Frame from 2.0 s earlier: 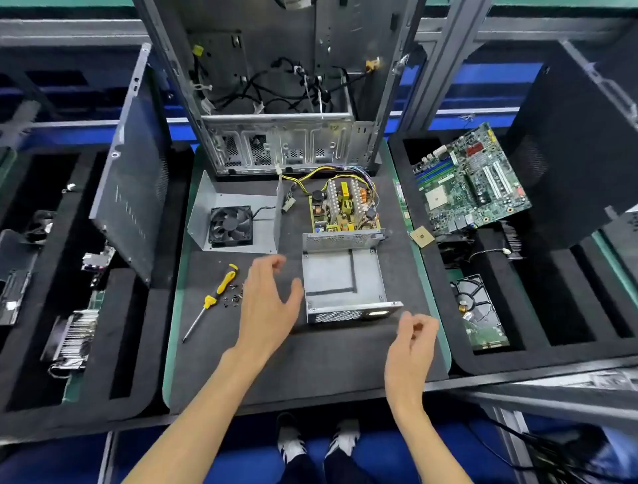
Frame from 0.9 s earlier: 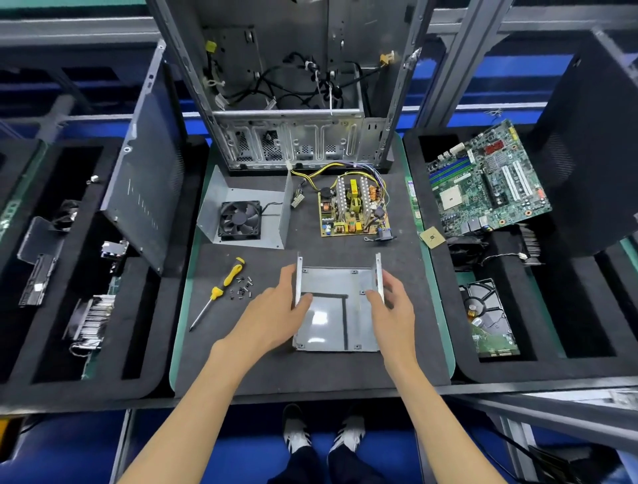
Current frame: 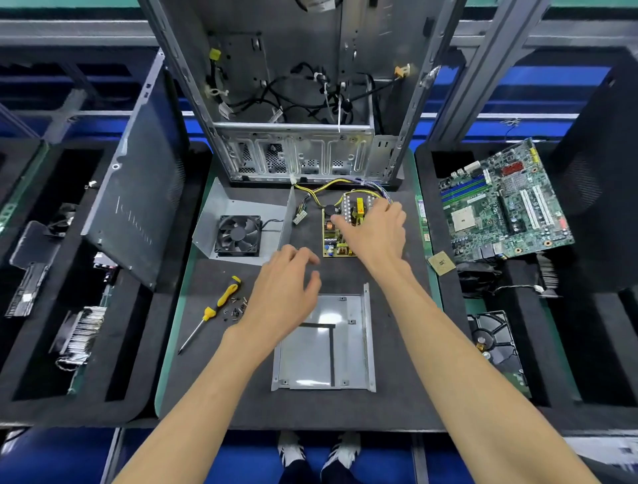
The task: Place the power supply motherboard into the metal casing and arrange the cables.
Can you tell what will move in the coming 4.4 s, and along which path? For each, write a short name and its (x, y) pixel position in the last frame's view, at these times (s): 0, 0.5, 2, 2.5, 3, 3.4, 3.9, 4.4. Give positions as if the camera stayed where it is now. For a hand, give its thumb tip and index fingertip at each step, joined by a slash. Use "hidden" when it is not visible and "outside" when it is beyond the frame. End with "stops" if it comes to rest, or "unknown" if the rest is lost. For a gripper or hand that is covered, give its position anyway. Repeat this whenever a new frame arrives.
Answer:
grey metal power supply casing: (326, 342) (326, 342) (326, 342) (326, 342) (326, 342) (326, 342) (326, 342) (342, 351)
yellow power supply circuit board with cables: (355, 228) (354, 226) (314, 255) (328, 321) (320, 347) (322, 358) (324, 373) (326, 354)
left hand: (314, 269)/(316, 258) (297, 278)/(284, 259) (240, 250)/(260, 237) (202, 245)/(206, 229) (225, 272)/(221, 282) (250, 295)/(255, 300) (279, 326)/(238, 352) (338, 366)/(349, 317)
right hand: (334, 215)/(376, 207) (338, 217)/(378, 209) (329, 285)/(321, 230) (336, 329)/(305, 275) (322, 349)/(305, 308) (330, 359)/(311, 320) (361, 302)/(352, 289) (376, 298)/(360, 295)

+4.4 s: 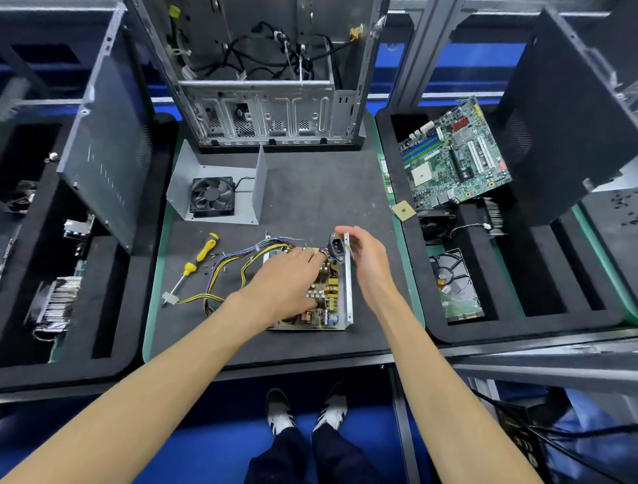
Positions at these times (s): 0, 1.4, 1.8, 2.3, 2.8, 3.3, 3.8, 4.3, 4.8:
grey metal power supply casing: (319, 295) (316, 294) (314, 294) (307, 292) (306, 292) (306, 292) (307, 291) (315, 293) (315, 293)
left hand: (315, 299)/(322, 257) (303, 292)/(310, 255) (305, 293)/(311, 254) (250, 276)/(239, 261) (222, 247)/(228, 245) (254, 235)/(275, 223) (249, 243)/(255, 239) (296, 296)/(303, 259) (295, 298)/(299, 263)
right hand: (344, 234)/(330, 233) (329, 203)/(320, 215) (329, 234)/(333, 226) (332, 234)/(326, 225) (333, 237)/(326, 227) (333, 237)/(326, 227) (331, 233)/(327, 224) (335, 242)/(339, 237) (336, 242)/(338, 237)

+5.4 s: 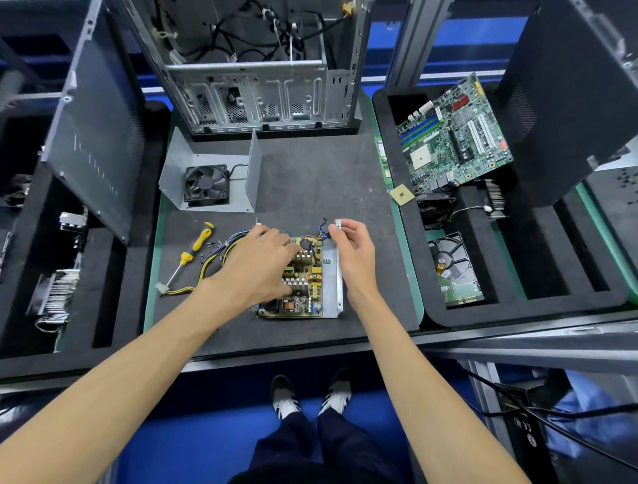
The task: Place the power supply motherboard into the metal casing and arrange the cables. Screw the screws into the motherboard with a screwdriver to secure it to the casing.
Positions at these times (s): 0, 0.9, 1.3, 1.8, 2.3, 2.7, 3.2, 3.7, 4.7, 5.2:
yellow and black screwdriver: (187, 256) (187, 256) (158, 252) (99, 181) (228, 160) (234, 168) (247, 180) (251, 189) (301, 184) (311, 199)
left hand: (293, 283)/(298, 246) (241, 249)/(237, 231) (184, 257)/(176, 248) (185, 208)/(184, 203) (207, 244)/(210, 239) (209, 240)/(210, 244) (202, 247)/(210, 244) (211, 249)/(214, 253) (264, 204)/(268, 201) (273, 216)/(277, 209)
right hand: (331, 227)/(334, 223) (327, 211)/(323, 209) (225, 188)/(222, 195) (201, 175)/(224, 175) (293, 162)/(279, 176) (296, 174)/(283, 186) (305, 182)/(291, 194) (307, 189)/(293, 203) (349, 179)/(332, 192) (354, 188)/(339, 196)

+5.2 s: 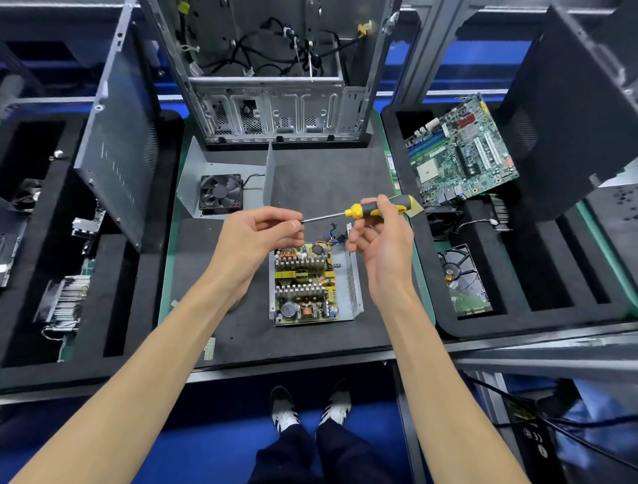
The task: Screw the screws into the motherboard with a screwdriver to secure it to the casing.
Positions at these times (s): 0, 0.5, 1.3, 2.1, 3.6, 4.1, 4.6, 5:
yellow and black screwdriver: (356, 211) (376, 254) (362, 297) (357, 295) (341, 298) (345, 297) (340, 296) (344, 299)
small screw: (301, 222) (329, 278) (337, 327) (335, 323) hidden hidden hidden hidden
left hand: (297, 226)/(301, 219) (312, 270)/(315, 262) (305, 307)/(314, 292) (307, 306)/(315, 291) (351, 308)/(355, 290) (343, 307)/(355, 293) (337, 297)/(349, 294) (352, 310)/(357, 296)
right hand: (376, 200)/(361, 208) (398, 227)/(396, 236) (351, 294)/(356, 300) (346, 293)/(351, 299) (336, 315)/(338, 306) (335, 314)/(332, 311) (331, 315)/(327, 309) (341, 317)/(331, 310)

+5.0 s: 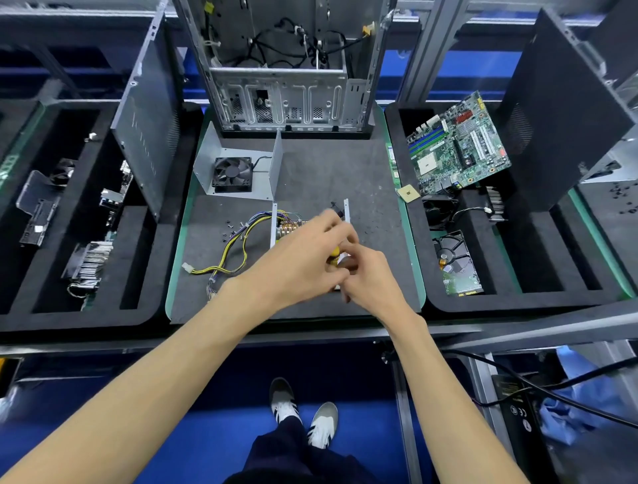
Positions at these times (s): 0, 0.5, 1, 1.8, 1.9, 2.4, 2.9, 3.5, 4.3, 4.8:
yellow and black screwdriver: (335, 255) (345, 234) (284, 200) (277, 199) (281, 200) (307, 202) (320, 220) (338, 246) (332, 264) (320, 272)
small screw: hidden hidden hidden hidden hidden (254, 206) (262, 222) (281, 254) (280, 273) (286, 287)
left hand: (341, 264)/(346, 252) (340, 236)/(336, 223) (216, 238)/(222, 235) (216, 240)/(220, 242) (216, 240)/(218, 239) (242, 206)/(248, 203) (256, 226)/(261, 223) (272, 257)/(283, 254) (275, 275)/(280, 265) (244, 275)/(258, 267)
right hand: (332, 273)/(322, 266) (337, 242)/(338, 241) (296, 190)/(296, 199) (288, 189)/(288, 197) (291, 191)/(292, 198) (321, 194)/(318, 199) (336, 214)/(335, 222) (356, 235)/(352, 242) (350, 254)/(339, 259) (332, 253)/(326, 263)

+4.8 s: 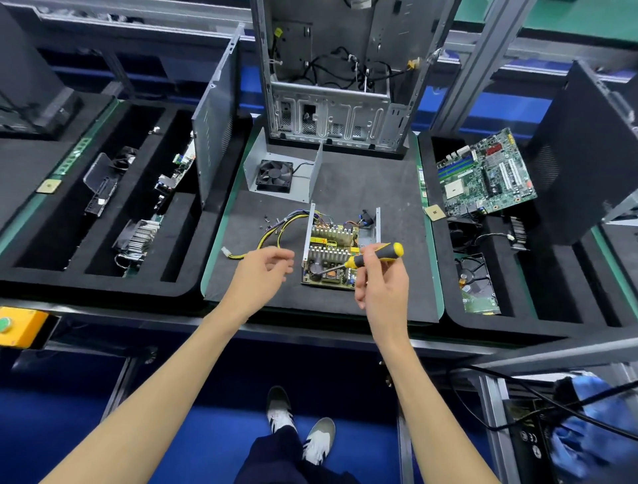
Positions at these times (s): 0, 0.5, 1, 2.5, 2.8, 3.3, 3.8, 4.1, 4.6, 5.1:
yellow and black screwdriver: (355, 262) (336, 259) (328, 259) (316, 245) (316, 242) (321, 223) (314, 186) (313, 185) (324, 185) (340, 189)
left hand: (280, 262)/(293, 256) (279, 290)/(302, 265) (284, 289)/(302, 264) (322, 243)/(316, 239) (321, 242)/(320, 236) (319, 217)/(324, 216) (251, 216)/(259, 214) (261, 213)/(266, 213) (260, 215)/(259, 215) (289, 184)/(294, 183)
right hand: (368, 247)/(361, 255) (326, 255)/(326, 259) (318, 258)/(317, 260) (302, 259)/(301, 251) (307, 256)/(309, 252) (308, 235)/(307, 225) (324, 176)/(317, 184) (321, 175)/(314, 182) (333, 177)/(326, 182) (351, 179)/(342, 185)

